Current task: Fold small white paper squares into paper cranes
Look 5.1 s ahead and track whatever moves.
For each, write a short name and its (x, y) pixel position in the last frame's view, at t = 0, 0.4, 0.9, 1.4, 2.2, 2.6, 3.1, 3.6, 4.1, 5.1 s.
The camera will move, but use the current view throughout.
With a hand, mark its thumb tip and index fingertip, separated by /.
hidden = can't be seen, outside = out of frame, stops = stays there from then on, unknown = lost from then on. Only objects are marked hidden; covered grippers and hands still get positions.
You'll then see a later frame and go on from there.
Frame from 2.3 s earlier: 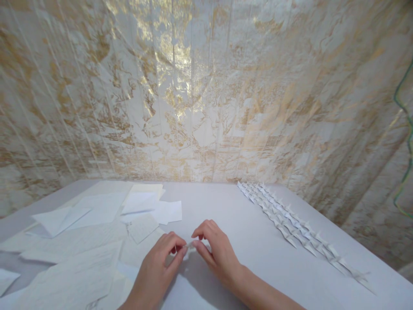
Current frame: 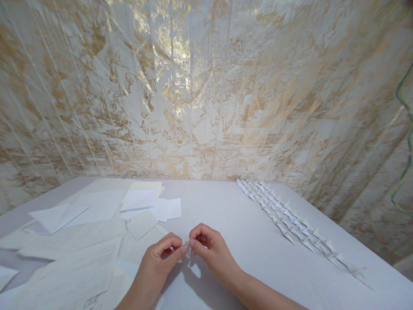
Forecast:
left hand: (187, 246)/(181, 259) (185, 244)/(181, 258) (185, 242)/(182, 250) (185, 242)/(182, 250) (185, 243)/(183, 255) (188, 244)/(183, 259) (187, 248)/(182, 260) (188, 251)/(183, 263) (187, 246)/(182, 260) (186, 242)/(182, 257)
right hand: (188, 242)/(192, 245) (186, 243)/(191, 245) (190, 245)/(193, 249) (184, 243)/(191, 250) (185, 241)/(192, 249) (185, 241)/(193, 248) (186, 244)/(191, 249) (186, 245)/(188, 248) (184, 243)/(188, 246) (186, 246)/(183, 252)

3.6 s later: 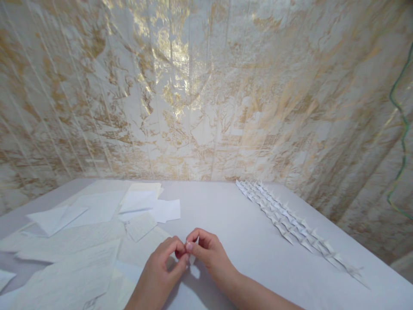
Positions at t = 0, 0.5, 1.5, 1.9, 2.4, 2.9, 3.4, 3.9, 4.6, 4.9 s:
small white paper crane: (190, 253) (189, 248) (185, 250) (185, 251) (186, 251) (187, 249) (188, 244) (191, 247) (182, 246) (183, 246)
left hand: (187, 252)/(182, 265) (186, 247)/(181, 261) (185, 243)/(181, 258) (186, 243)/(182, 255) (188, 242)/(184, 254) (188, 242)/(184, 252) (185, 245)/(183, 254) (190, 246)/(185, 259) (182, 236)/(173, 253) (183, 238)/(176, 255)

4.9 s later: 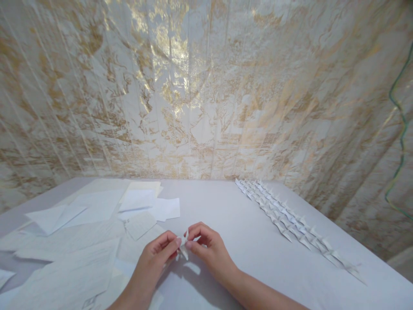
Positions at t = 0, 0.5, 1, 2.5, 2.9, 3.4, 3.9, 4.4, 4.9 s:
small white paper crane: (183, 245) (185, 246) (184, 244) (188, 248) (185, 249) (186, 242) (187, 246) (181, 252) (287, 238)
left hand: (183, 237)/(176, 253) (188, 244)/(177, 256) (184, 243)/(181, 246) (194, 252)/(185, 257) (191, 250)/(181, 266) (190, 245)/(185, 259) (188, 250)/(178, 263) (184, 257)/(180, 262) (190, 254)/(187, 259)
right hand: (184, 243)/(188, 245) (184, 243)/(194, 235) (182, 242)/(189, 243) (185, 236)/(191, 249) (186, 236)/(186, 248) (191, 229)/(194, 244) (189, 235)/(191, 242) (181, 248)/(185, 251) (286, 234)/(287, 241)

